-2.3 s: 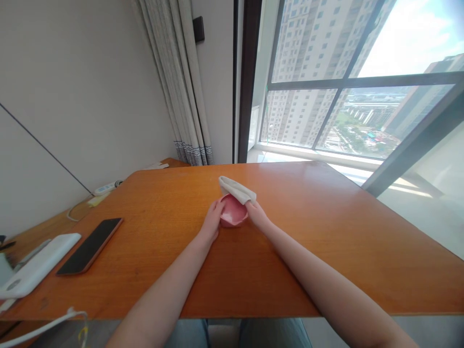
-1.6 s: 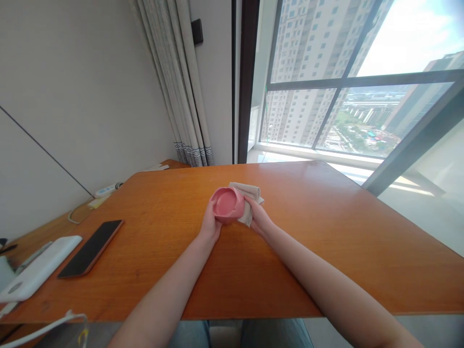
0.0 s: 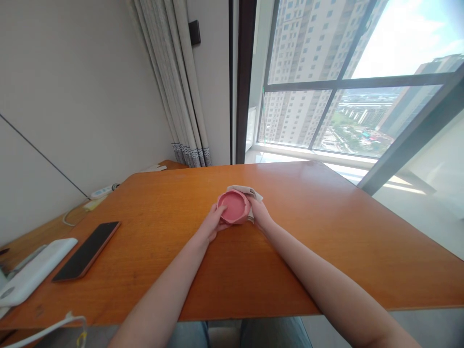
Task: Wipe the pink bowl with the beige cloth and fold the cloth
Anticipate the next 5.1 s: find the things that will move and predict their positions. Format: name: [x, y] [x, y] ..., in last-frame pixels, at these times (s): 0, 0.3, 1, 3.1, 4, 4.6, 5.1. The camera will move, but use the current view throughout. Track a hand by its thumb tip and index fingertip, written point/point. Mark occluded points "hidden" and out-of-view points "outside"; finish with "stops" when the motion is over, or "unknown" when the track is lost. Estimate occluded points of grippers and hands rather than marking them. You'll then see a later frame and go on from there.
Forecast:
pink bowl: [233, 207] [226, 205] [215, 199] hidden [302, 192] stops
beige cloth: [247, 194] [242, 200] [235, 211] [230, 220] [232, 204] stops
left hand: [230, 205]/[228, 202] [219, 200]/[222, 199] [202, 196]/[208, 194] [237, 226]/[239, 224] [214, 205]/[216, 199] [216, 213]/[220, 212] [219, 212]/[218, 218]
right hand: [245, 193]/[240, 189] [238, 194]/[232, 192] [234, 202]/[232, 198] unknown

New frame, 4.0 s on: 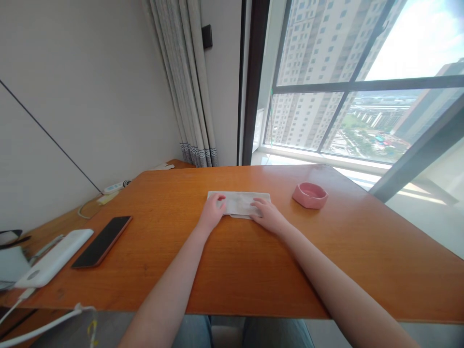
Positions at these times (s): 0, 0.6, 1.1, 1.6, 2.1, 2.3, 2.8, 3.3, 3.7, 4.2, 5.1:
beige cloth: [239, 204] [238, 203] [238, 205] [238, 212] [235, 220] [238, 213] [228, 211] [223, 209] [230, 209] [231, 211] [236, 211]
left hand: [221, 204]/[223, 199] [222, 212]/[226, 211] [225, 211]/[224, 217] [230, 207]/[230, 207] [218, 209]/[215, 201] [211, 208]/[205, 203] [201, 206]/[201, 204] [203, 195]/[198, 183] [240, 219]/[246, 217] [238, 213]/[243, 210] [237, 212]/[233, 202]
right hand: [254, 214]/[251, 206] [259, 212]/[255, 211] [253, 218]/[256, 218] [246, 215]/[249, 208] [249, 213]/[257, 202] [253, 210]/[263, 200] [246, 216]/[250, 203] [243, 221]/[238, 212] [252, 215]/[246, 218] [251, 209]/[246, 202] [242, 219]/[239, 212]

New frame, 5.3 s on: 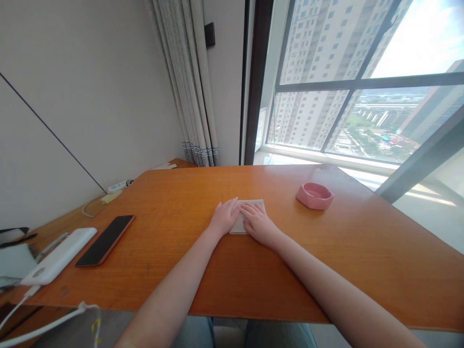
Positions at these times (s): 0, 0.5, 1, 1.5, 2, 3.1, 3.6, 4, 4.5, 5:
pink bowl: [315, 196] [315, 196] [315, 196] [315, 196] [315, 196] [192, 189] [165, 198] stops
beige cloth: [246, 216] [336, 237] [345, 238] [355, 240] [355, 240] [355, 240] [355, 240] [355, 240] [282, 234] [161, 242]
left hand: [239, 208]/[238, 200] [240, 218]/[238, 208] [240, 218]/[239, 208] [239, 216]/[237, 206] [239, 217]/[237, 206] [201, 202]/[195, 198] [175, 205]/[168, 200] [174, 202]/[167, 195] [243, 260]/[247, 243] [165, 248]/[160, 238]
right hand: [244, 222]/[237, 214] [293, 225]/[303, 227] unknown

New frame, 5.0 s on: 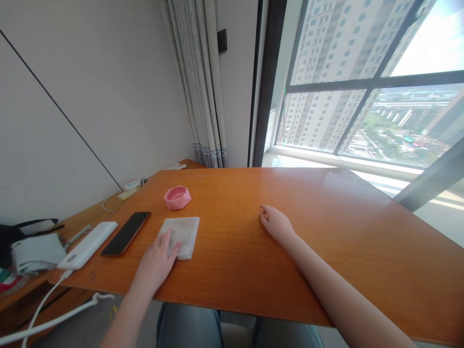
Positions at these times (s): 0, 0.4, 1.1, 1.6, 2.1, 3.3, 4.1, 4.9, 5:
pink bowl: [178, 197] [178, 197] [178, 197] [178, 197] [178, 196] [252, 203] stops
beige cloth: [177, 237] [163, 232] [160, 232] [160, 232] [160, 232] [160, 232] [172, 231] [257, 197] [269, 196]
left hand: [179, 243]/[174, 234] [153, 241]/[159, 235] [248, 209]/[250, 208] [248, 209]/[252, 202] [186, 200]/[182, 197] [255, 212]/[252, 199] [161, 230]/[153, 234] [242, 192]/[236, 188] [241, 195]/[237, 191]
right hand: [264, 213]/[260, 211] [263, 214]/[260, 214] [256, 212]/[251, 208] [255, 213]/[250, 209] [255, 212]/[250, 209] [256, 202]/[257, 192] [267, 196]/[259, 193] [264, 191]/[253, 192] [271, 191]/[269, 186]

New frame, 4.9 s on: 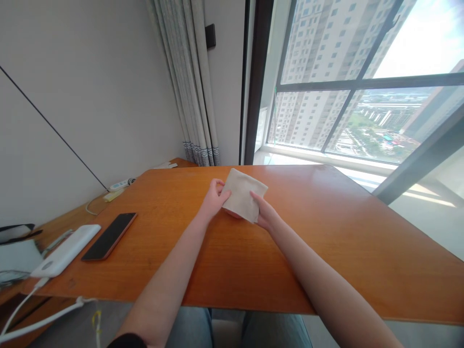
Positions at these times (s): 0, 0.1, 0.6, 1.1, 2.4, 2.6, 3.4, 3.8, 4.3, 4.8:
pink bowl: [238, 204] [238, 204] [237, 201] hidden [227, 192] [232, 190] [228, 192] [227, 191] [228, 194] [223, 196]
beige cloth: [244, 194] [256, 193] [238, 205] [234, 205] [234, 209] [239, 205] [238, 208] [238, 209] [235, 210] [230, 218]
left hand: [230, 190]/[224, 186] [230, 193]/[225, 189] [234, 204]/[228, 193] unknown
right hand: [252, 189]/[242, 190] [258, 188]/[257, 183] [236, 214]/[234, 205] [230, 211]/[225, 207] [232, 209]/[226, 204] [236, 207]/[229, 201] unknown

